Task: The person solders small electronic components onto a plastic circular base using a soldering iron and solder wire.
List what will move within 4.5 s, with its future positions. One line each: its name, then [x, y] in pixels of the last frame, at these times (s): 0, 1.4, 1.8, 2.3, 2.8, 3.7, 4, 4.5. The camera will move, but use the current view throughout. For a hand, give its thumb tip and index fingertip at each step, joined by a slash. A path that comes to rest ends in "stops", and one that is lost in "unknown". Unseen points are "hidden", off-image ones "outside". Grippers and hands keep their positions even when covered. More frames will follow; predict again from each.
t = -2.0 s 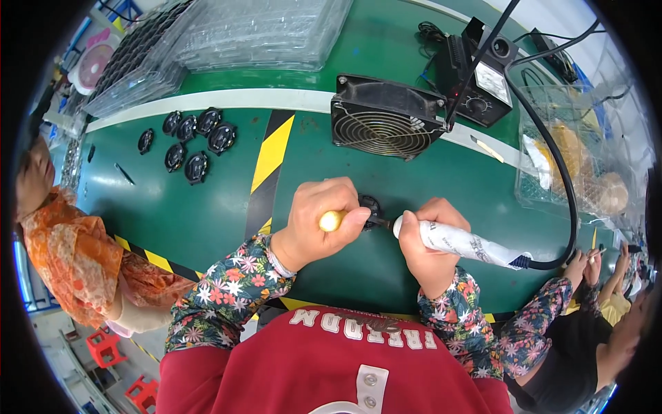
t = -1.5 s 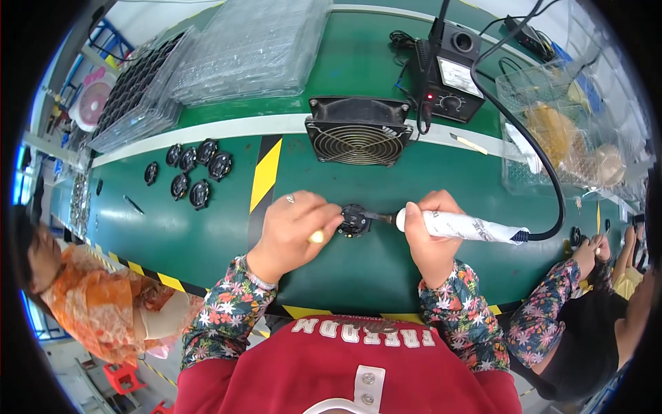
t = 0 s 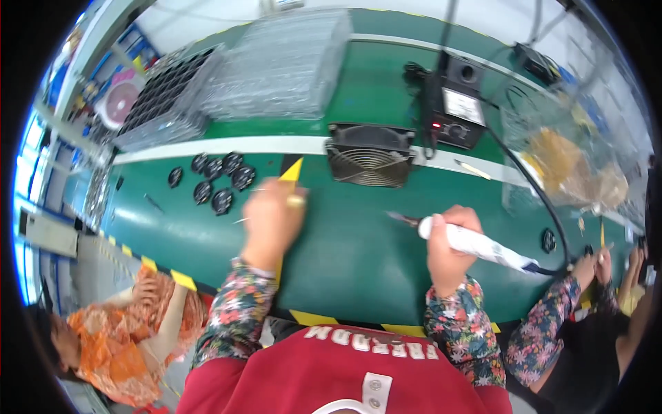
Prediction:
white-handled soldering iron: [468, 241] [453, 237] [445, 244] [439, 243] stops
yellow-handled pick tool: [295, 201] [327, 229] [325, 237] [324, 242] stops
black circular plastic base: [243, 177] [367, 226] [361, 229] stops
left hand: [301, 195]/[297, 192] [352, 232]/[355, 227] [361, 243]/[348, 234] [355, 237]/[348, 237] [353, 235]/[347, 239] [356, 230]/[348, 237] [358, 231]/[349, 236] [364, 232]/[349, 237]
right hand: [437, 216]/[444, 226] [419, 220]/[428, 228] [404, 228]/[417, 235] [398, 225]/[409, 233] [397, 225]/[408, 234] [403, 221]/[414, 231] stops

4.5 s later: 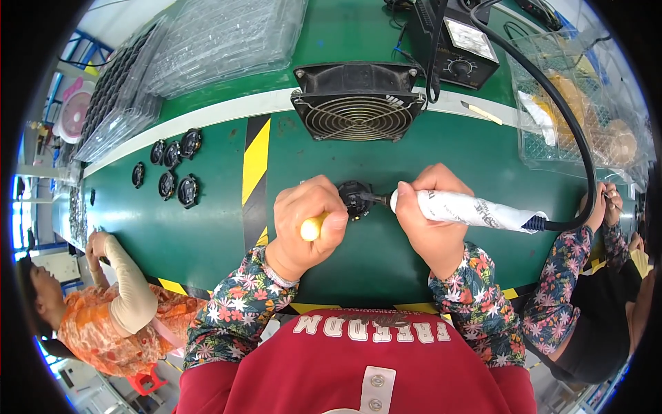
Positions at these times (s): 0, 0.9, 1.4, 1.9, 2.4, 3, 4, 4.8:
white-handled soldering iron: [455, 208] [458, 204] [456, 213] [455, 207] [452, 212] [463, 201] [461, 198] [475, 194]
yellow-handled pick tool: [311, 229] [313, 225] [313, 222] [306, 215] [312, 217] [315, 233] [405, 284] [294, 225]
left hand: [358, 211]/[340, 214] [359, 205]/[340, 213] [358, 203]/[339, 211] [351, 197]/[335, 205] [358, 200]/[339, 208] [338, 221]/[335, 205] [418, 284]/[431, 265] [302, 218]/[298, 211]
right hand: [405, 185]/[419, 197] [408, 186]/[423, 200] [403, 193]/[422, 204] [405, 192]/[419, 202] [398, 194]/[416, 204] [412, 183]/[428, 194] [420, 179]/[431, 187] [446, 174]/[455, 179]

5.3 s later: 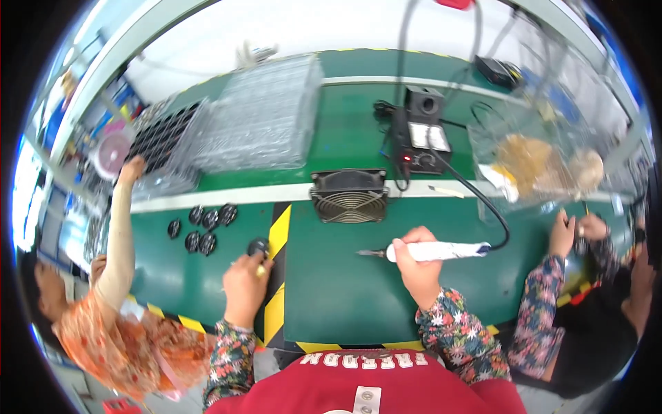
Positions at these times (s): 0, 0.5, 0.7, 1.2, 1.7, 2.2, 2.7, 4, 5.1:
white-handled soldering iron: [430, 250] [427, 246] [427, 246] [438, 249] [436, 253] [436, 256] [432, 260] [426, 272] [424, 278]
yellow-handled pick tool: [261, 270] [341, 293] [339, 292] [344, 290] [345, 289] [317, 263] [331, 273] [325, 278] [325, 278]
black circular plastic base: [259, 249] [366, 270] [363, 268] stops
left hand: [275, 266]/[268, 258] [355, 291]/[362, 280] [354, 290]/[359, 279] [356, 285]/[361, 274] [356, 285]/[360, 273] [343, 261]/[341, 256] [359, 276]/[351, 268] [352, 269]/[346, 271] [358, 270]/[347, 271]
right hand: [399, 244]/[408, 248] [392, 239]/[401, 246] [397, 238]/[405, 245] [409, 240]/[417, 246] [406, 243]/[415, 251] [401, 247]/[411, 255] [397, 252]/[408, 259] [388, 260]/[403, 264] [387, 261]/[401, 267]

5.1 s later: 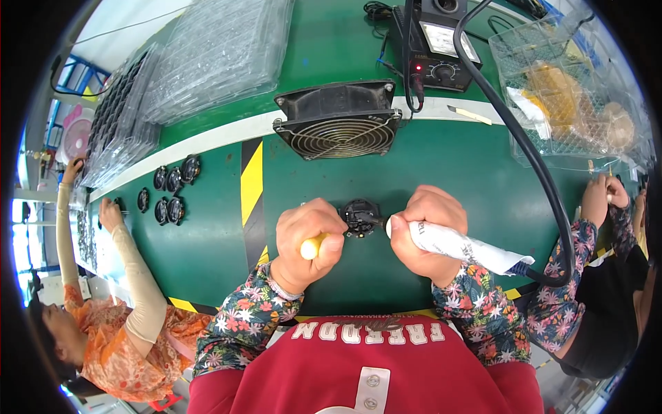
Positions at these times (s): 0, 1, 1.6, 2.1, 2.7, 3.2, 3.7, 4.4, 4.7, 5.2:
white-handled soldering iron: [447, 241] [458, 229] [457, 227] [460, 219] [460, 222] [460, 221] [452, 227] [454, 227] [450, 223] [466, 209]
yellow-handled pick tool: [311, 247] [318, 246] [317, 248] [318, 247] [320, 247] [315, 240] [314, 240] [319, 241] [317, 247] [337, 242]
left hand: [355, 233]/[341, 233] [357, 232]/[346, 232] [355, 234]/[345, 233] [361, 230]/[346, 232] [361, 229]/[346, 232] [351, 223]/[344, 228] [353, 223]/[343, 226] [359, 223]/[344, 229] [354, 233]/[343, 234] [355, 240]/[362, 216]
right hand: [396, 215]/[416, 225] [405, 208]/[424, 220] [406, 206]/[427, 219] [415, 204]/[429, 217] [407, 208]/[429, 220] [408, 207]/[428, 219] [400, 212]/[420, 221] [401, 213]/[423, 225] [400, 210]/[422, 222] [420, 192]/[435, 207]

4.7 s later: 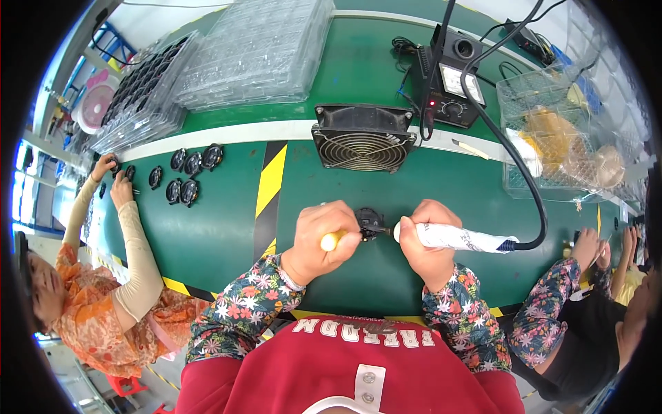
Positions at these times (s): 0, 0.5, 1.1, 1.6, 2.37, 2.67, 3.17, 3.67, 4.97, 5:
white-handled soldering iron: [448, 236] [463, 225] [463, 221] [467, 222] [469, 223] [469, 223] [487, 227] [467, 224] [464, 220] [462, 221]
yellow-handled pick tool: [330, 241] [343, 245] [342, 243] [344, 246] [345, 248] [347, 246] [428, 283] [223, 169] [333, 243] [333, 243]
black circular plastic base: [368, 223] [366, 222] [367, 221] [369, 222] [370, 223] [373, 223] [473, 229] [554, 234] hidden hidden
black circular plastic base: [212, 156] [212, 156] [212, 156] [212, 156] [212, 156] [212, 156] [212, 156] [214, 156] [372, 226] [372, 226]
left hand: [366, 233]/[356, 233] [359, 246]/[369, 224] [361, 240]/[365, 223] [360, 242]/[369, 223] [359, 242]/[370, 228] [361, 241]/[370, 227] [429, 270]/[441, 255] [235, 160]/[222, 154] [366, 259]/[356, 234] [367, 260]/[357, 233]
right hand: [406, 220]/[423, 233] [425, 207]/[436, 221] [424, 203]/[435, 217] [432, 204]/[442, 216] unknown

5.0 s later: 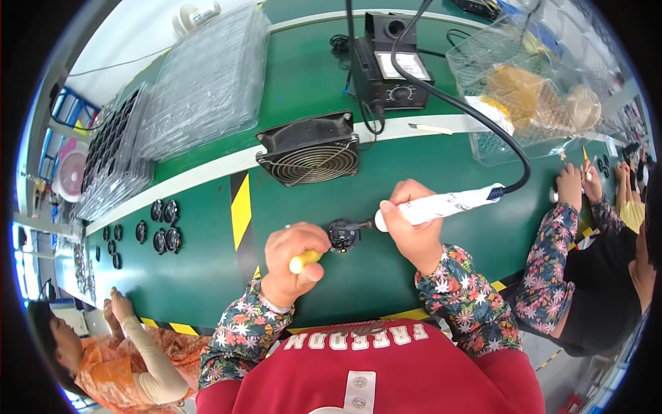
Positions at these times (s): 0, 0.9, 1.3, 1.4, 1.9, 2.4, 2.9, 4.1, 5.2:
white-handled soldering iron: [429, 207] [421, 208] [417, 210] [418, 211] [418, 221] [418, 225] [439, 210] [414, 202] [406, 198]
yellow-handled pick tool: [300, 263] [300, 258] [296, 258] [296, 257] [298, 258] [303, 262] [329, 251] [290, 255] [281, 252]
left hand: [333, 273]/[324, 247] [339, 250]/[326, 248] [330, 245]/[322, 246] [330, 244]/[322, 246] [328, 246]/[323, 246] [338, 247]/[329, 250] [357, 242]/[338, 245] [323, 241]/[318, 245] [306, 236]/[307, 242]
right hand: [386, 206]/[400, 213] [376, 207]/[390, 216] [373, 209]/[387, 218] [373, 209]/[387, 218] [376, 215]/[392, 224] [375, 217]/[394, 227] [404, 200]/[416, 210] [373, 205]/[389, 214] [369, 203]/[389, 216]

